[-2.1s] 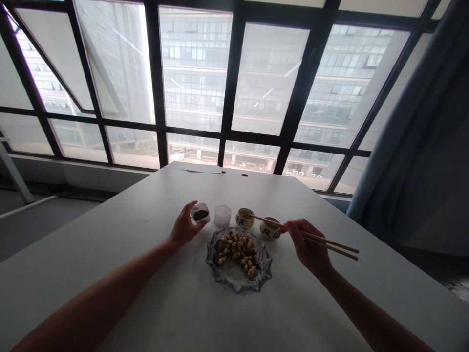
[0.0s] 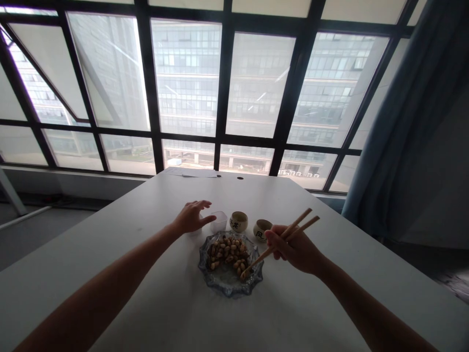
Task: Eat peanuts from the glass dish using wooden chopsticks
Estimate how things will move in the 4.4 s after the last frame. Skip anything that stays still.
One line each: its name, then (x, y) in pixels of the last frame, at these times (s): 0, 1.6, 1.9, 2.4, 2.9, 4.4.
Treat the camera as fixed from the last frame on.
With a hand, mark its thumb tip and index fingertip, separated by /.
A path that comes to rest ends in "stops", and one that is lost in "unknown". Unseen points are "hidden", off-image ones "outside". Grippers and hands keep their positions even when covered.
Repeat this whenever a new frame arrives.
pair of wooden chopsticks: (281, 242) (278, 237) (283, 227) (285, 253) (288, 246) (228, 217)
left hand: (215, 217)/(212, 206) (201, 227)/(195, 213) (201, 227)/(195, 213) (201, 228)/(195, 213) (201, 228)/(195, 213) (201, 232)/(196, 216)
right hand: (265, 235)/(271, 252) (261, 226)/(266, 243) (274, 213)/(274, 228) (261, 240)/(269, 253) (264, 236)/(273, 250) (211, 212)/(218, 221)

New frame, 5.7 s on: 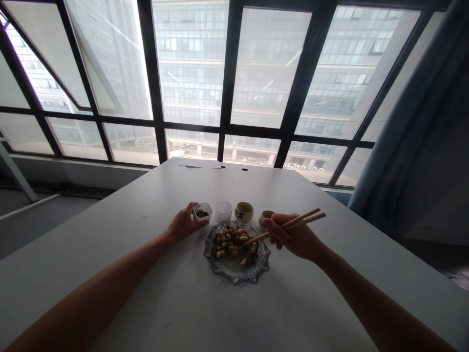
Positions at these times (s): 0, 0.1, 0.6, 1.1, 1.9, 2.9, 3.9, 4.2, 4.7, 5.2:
pair of wooden chopsticks: (284, 228) (284, 228) (267, 244) (263, 252) (276, 226) (289, 232) (293, 224) (267, 225) (285, 210) (292, 231)
left hand: (207, 220)/(200, 205) (207, 221)/(200, 206) (207, 220)/(200, 206) (207, 220)/(200, 206) (207, 221)/(200, 206) (207, 220)/(200, 204) (225, 215)/(230, 195) (222, 217)/(229, 197) (224, 213)/(225, 197) (204, 208)/(199, 198)
right hand: (262, 223)/(271, 238) (262, 221)/(269, 239) (248, 233)/(253, 253) (242, 245)/(252, 258) (264, 214)/(265, 229) (267, 222)/(273, 235) (275, 213)/(278, 227) (249, 215)/(255, 225) (269, 200)/(268, 218) (280, 219)/(278, 235)

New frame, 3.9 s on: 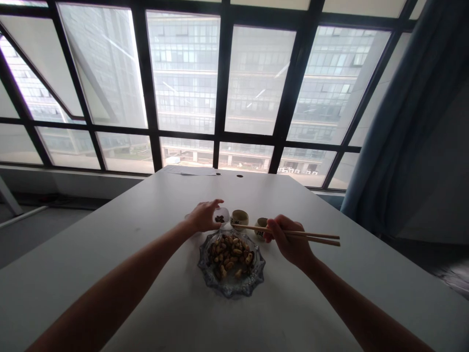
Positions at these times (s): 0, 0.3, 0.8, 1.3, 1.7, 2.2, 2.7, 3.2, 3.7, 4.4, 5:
pair of wooden chopsticks: (286, 233) (261, 234) (278, 218) (286, 240) (272, 258) (277, 257) (285, 252) (284, 260) (279, 257) (281, 269) (274, 273)
left hand: (220, 224)/(225, 204) (217, 227)/(224, 206) (219, 222)/(220, 206) (199, 218)/(194, 208) (201, 225)/(194, 211) stops
right hand: (268, 222)/(272, 236) (243, 225)/(250, 235) (262, 209)/(262, 227) (273, 228)/(273, 244) (260, 248)/(268, 262) (273, 236)/(273, 254) (280, 235)/(275, 252) (269, 246)/(270, 262) (265, 243)/(265, 257) (258, 256)/(266, 271) (255, 263)/(269, 273)

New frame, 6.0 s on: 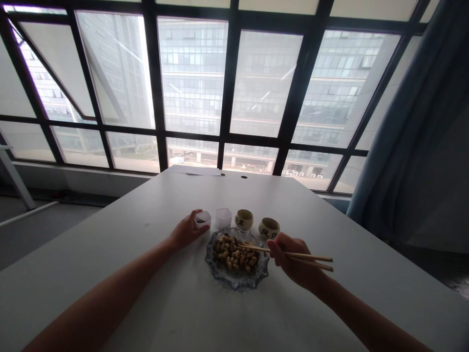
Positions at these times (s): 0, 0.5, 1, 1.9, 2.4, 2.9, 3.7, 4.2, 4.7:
pair of wooden chopsticks: (287, 255) (282, 261) (283, 259) (285, 261) (291, 235) (291, 236) (293, 233) (300, 230) (312, 224)
peanut in its shell: hidden hidden hidden hidden (241, 235) (241, 235) (244, 231) (249, 226) (261, 216)
left hand: (207, 226)/(203, 212) (208, 226)/(203, 212) (208, 226)/(202, 212) (207, 226)/(203, 212) (208, 227)/(202, 211) (207, 229)/(203, 212) (219, 217)/(212, 199) (225, 224)/(235, 203) (247, 226)/(247, 207)
right hand: (267, 244)/(277, 258) (263, 253)/(271, 261) (262, 251)/(275, 262) (263, 255)/(272, 263) (287, 220)/(285, 235) (289, 219)/(285, 234) (293, 218)/(287, 233) (300, 213)/(293, 229) (312, 208)/(305, 223)

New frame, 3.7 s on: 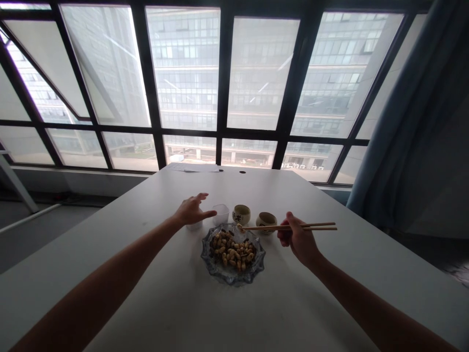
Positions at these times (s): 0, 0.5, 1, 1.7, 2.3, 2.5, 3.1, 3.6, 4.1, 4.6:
pair of wooden chopsticks: (289, 227) (295, 223) (308, 217) (315, 214) (328, 215) (329, 215) (329, 214) (280, 239) (277, 229) (273, 239)
peanut in its shell: (240, 227) (245, 221) (257, 211) (264, 207) (276, 212) (277, 214) hidden hidden hidden hidden
left hand: (215, 214)/(208, 195) (222, 220)/(231, 199) (244, 221)/(244, 202) (246, 224)/(247, 207) (271, 238)/(271, 215) (270, 240)/(273, 214) (266, 232)/(262, 212) (207, 211)/(203, 205) (203, 219)/(194, 205) (203, 221)/(194, 207)
right hand: (288, 211)/(283, 226) (295, 207)/(289, 222) (307, 201)/(301, 215) (315, 198)/(308, 212) (327, 198)/(323, 212) (327, 197)/(323, 213) (323, 197)/(312, 214) (261, 231)/(269, 247) (257, 220)/(267, 240) (254, 228)/(262, 246)

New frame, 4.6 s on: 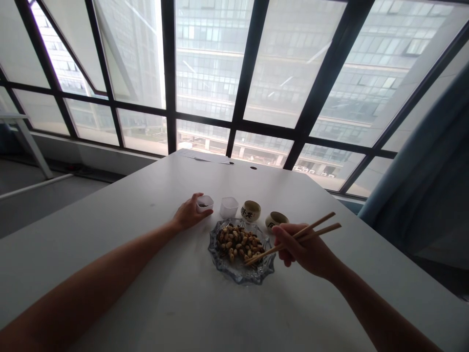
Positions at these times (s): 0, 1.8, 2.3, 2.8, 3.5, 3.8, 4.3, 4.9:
pair of wooden chopsticks: (293, 242) (291, 239) (290, 248) (292, 248) (293, 237) (298, 220) (314, 237) (315, 236)
right hand: (274, 228)/(278, 248) (270, 228)/(276, 248) (264, 235)/(273, 256) (266, 237)/(273, 258) (274, 225)/(277, 243) (294, 202)/(290, 218) (292, 219)/(290, 231) (294, 221)/(290, 236)

